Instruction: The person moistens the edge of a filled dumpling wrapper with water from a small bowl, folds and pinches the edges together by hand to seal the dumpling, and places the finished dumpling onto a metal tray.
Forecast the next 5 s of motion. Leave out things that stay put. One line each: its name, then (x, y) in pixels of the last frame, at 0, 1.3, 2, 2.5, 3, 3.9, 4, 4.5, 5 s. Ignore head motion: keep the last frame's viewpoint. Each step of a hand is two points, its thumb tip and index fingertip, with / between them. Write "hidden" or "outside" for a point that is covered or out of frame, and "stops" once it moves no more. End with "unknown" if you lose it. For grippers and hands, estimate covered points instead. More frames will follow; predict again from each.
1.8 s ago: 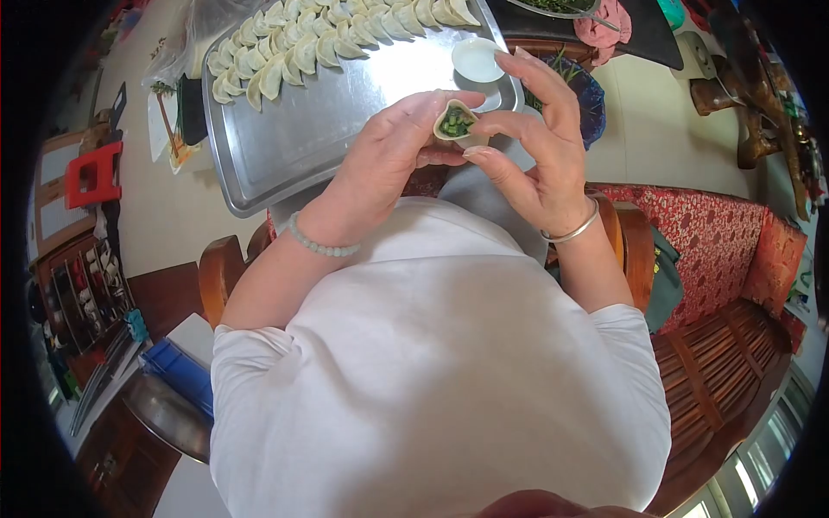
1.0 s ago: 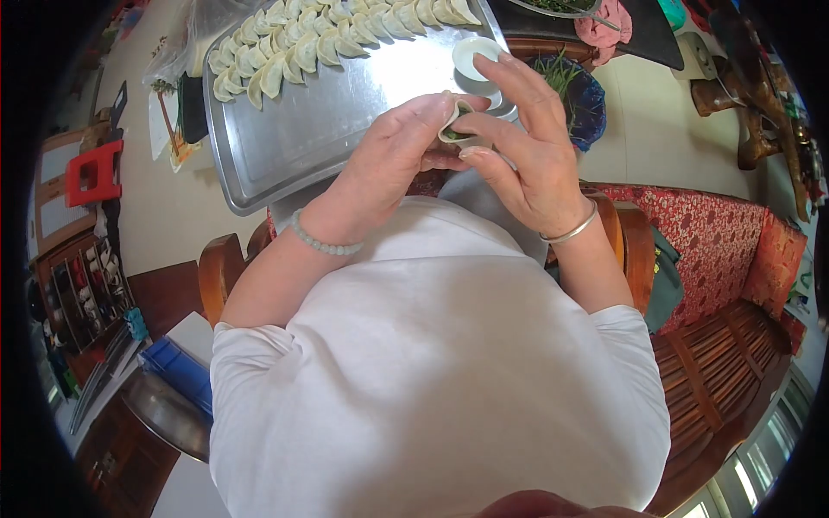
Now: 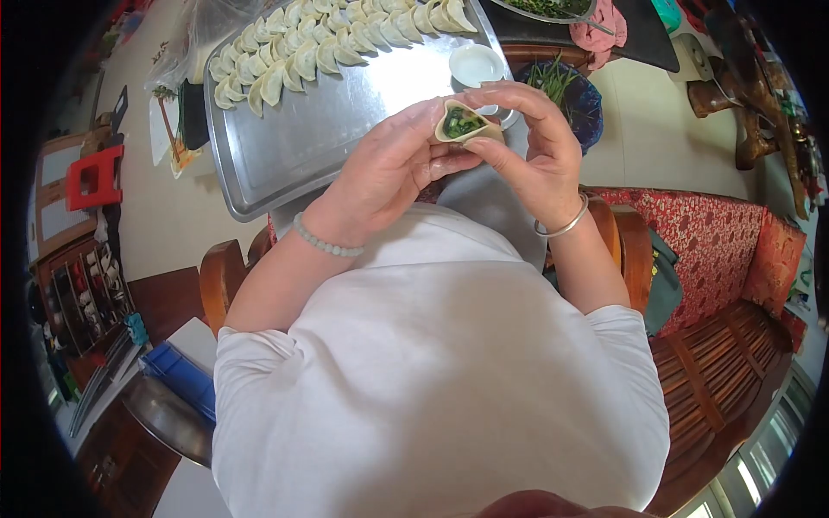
dumpling with green filling: (465, 126) (453, 129) (451, 123) (444, 130) (450, 130) (457, 134) (458, 133) (455, 130) (468, 127)
left hand: (435, 100)/(479, 106) (449, 152)/(472, 101) (460, 136)/(472, 96) (458, 140)/(466, 104) (465, 141)/(474, 104) (471, 148)/(476, 107) (470, 149)/(476, 107) (468, 150)/(477, 97) (433, 103)/(467, 103)
right hand: (475, 142)/(486, 101) (488, 139)/(488, 118) (490, 130)/(491, 112) (469, 141)/(469, 121) (478, 141)/(486, 121) (469, 151)/(474, 106) (470, 151)/(475, 101) (479, 140)/(490, 93) (482, 141)/(496, 91)

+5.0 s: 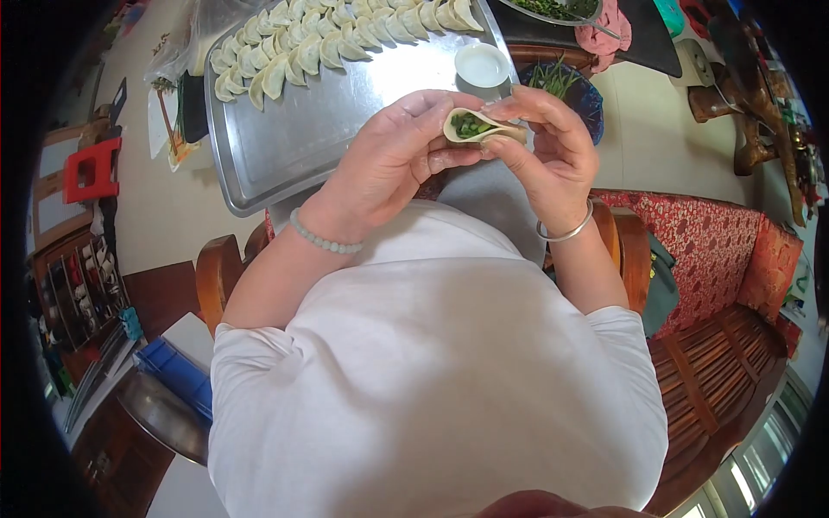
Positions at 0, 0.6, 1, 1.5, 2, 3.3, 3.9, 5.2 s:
dumpling with green filling: (477, 127) (476, 129) (478, 124) (461, 134) (459, 140) (465, 137) (478, 139) (464, 128)
left hand: (443, 101)/(476, 102) (440, 103)/(481, 105) (484, 151)/(496, 98) (468, 152)/(485, 109) (463, 158)/(474, 116) (485, 155)/(499, 125) (443, 123)/(488, 116) (458, 143)/(471, 103)
right hand: (490, 141)/(507, 92) (493, 137)/(508, 95) (499, 130)/(512, 91) (480, 162)/(491, 133) (464, 164)/(479, 141) (475, 150)/(474, 122) (489, 142)/(493, 123) (466, 158)/(475, 133)

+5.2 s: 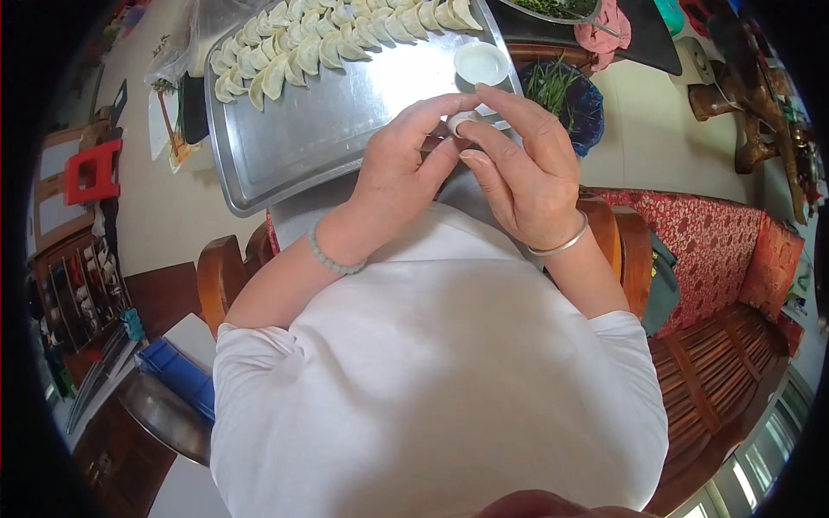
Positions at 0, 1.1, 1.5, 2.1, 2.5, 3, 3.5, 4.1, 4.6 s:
dumpling with green filling: (462, 126) (474, 143) (476, 151) (471, 133) (473, 137) (477, 141) (477, 139) (474, 150) (476, 155)
left hand: (457, 141)/(470, 101) (442, 113)/(485, 118) (453, 114)/(486, 123) (443, 116)/(485, 117) (452, 131)/(484, 113) (448, 120)/(488, 118) (448, 118)/(489, 116) (455, 125)/(487, 126) (450, 143)/(480, 129)
right hand: (466, 156)/(474, 131) (490, 140)/(505, 118) (482, 143)/(497, 120) (487, 152)/(494, 126) (467, 163)/(483, 137) (496, 143)/(505, 121) (497, 142)/(514, 109) (484, 151)/(495, 115) (478, 151)/(491, 100)

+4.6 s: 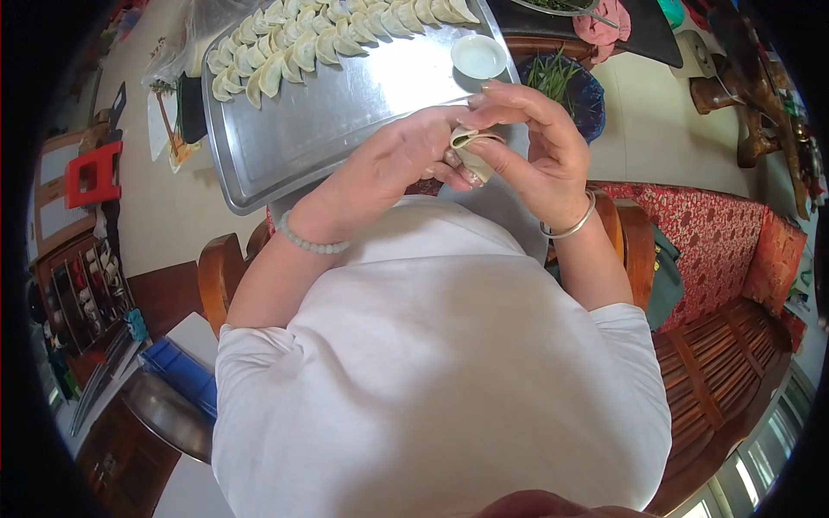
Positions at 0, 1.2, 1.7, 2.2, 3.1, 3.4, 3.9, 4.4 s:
dumpling with green filling: (473, 148) (479, 138) (460, 125) (449, 127) (445, 131) (448, 125) (400, 112) (413, 111)
left hand: (446, 136)/(478, 121) (480, 155)/(491, 124) (468, 137)/(469, 98) (467, 142)/(464, 102) (462, 142)/(461, 106) (457, 138)/(456, 100) (407, 122)/(405, 90) (419, 123)/(419, 94)
right hand: (475, 143)/(487, 91) (471, 150)/(504, 60) (499, 126)/(508, 102) (472, 142)/(473, 123) (466, 143)/(467, 130) (499, 127)/(501, 106) (475, 85)/(483, 62) (482, 75)/(472, 56)

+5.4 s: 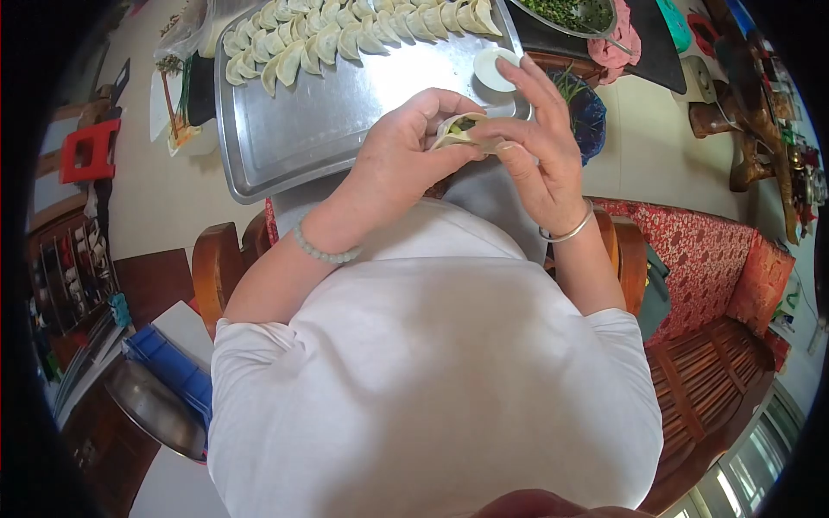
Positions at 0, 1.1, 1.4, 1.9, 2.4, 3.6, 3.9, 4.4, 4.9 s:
dumpling with green filling: (462, 133) (465, 141) (463, 138) (464, 132) (478, 130) (469, 144) (470, 146) (467, 154) (474, 168)
left hand: (478, 147)/(476, 113) (473, 155)/(479, 123) (474, 154)/(479, 124) (477, 153)/(479, 121) (480, 152)/(483, 120) (480, 166)/(487, 127) (480, 166)/(485, 125) (479, 172)/(491, 124) (480, 186)/(488, 115)
right hand: (493, 147)/(482, 128) (481, 170)/(490, 108) (483, 167)/(481, 133) (489, 149)/(490, 133) (486, 145)/(501, 88) (487, 152)/(499, 97) (489, 153)/(494, 99) (485, 164)/(487, 106) (479, 175)/(470, 113)

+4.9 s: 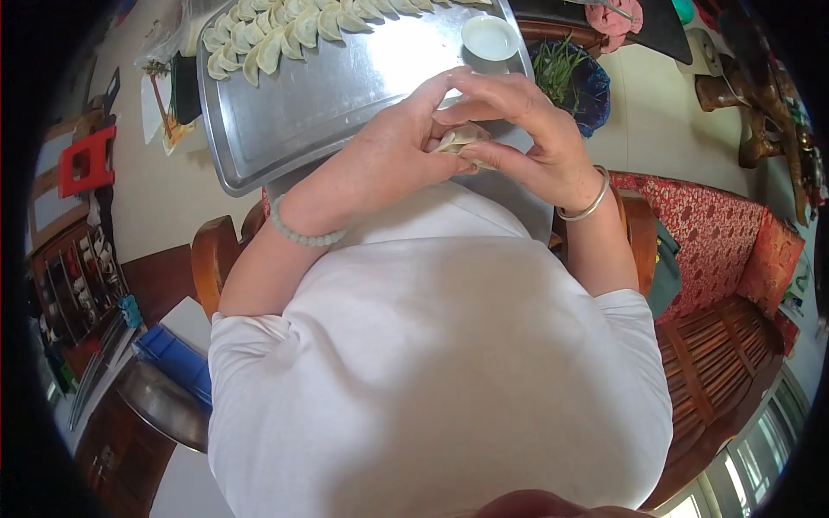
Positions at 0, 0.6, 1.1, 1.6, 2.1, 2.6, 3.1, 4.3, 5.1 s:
dumpling with green filling: (462, 142) (453, 144) (452, 137) (479, 123) (477, 112) (466, 104) (464, 111) (461, 138) (477, 104)
left hand: (470, 161)/(477, 85) (465, 159)/(473, 71) (464, 162)/(469, 72) (483, 137)/(470, 63) (484, 129)/(485, 86) (477, 128)/(477, 82) (484, 131)/(482, 85) (476, 160)/(493, 117) (472, 131)/(478, 77)
right hand: (468, 149)/(450, 83) (469, 147)/(452, 93) (466, 146)/(459, 83) (473, 129)/(489, 49) (481, 134)/(549, 26) (492, 115)/(533, 45) (485, 119)/(511, 55) (472, 139)/(457, 72) (485, 118)/(536, 31)

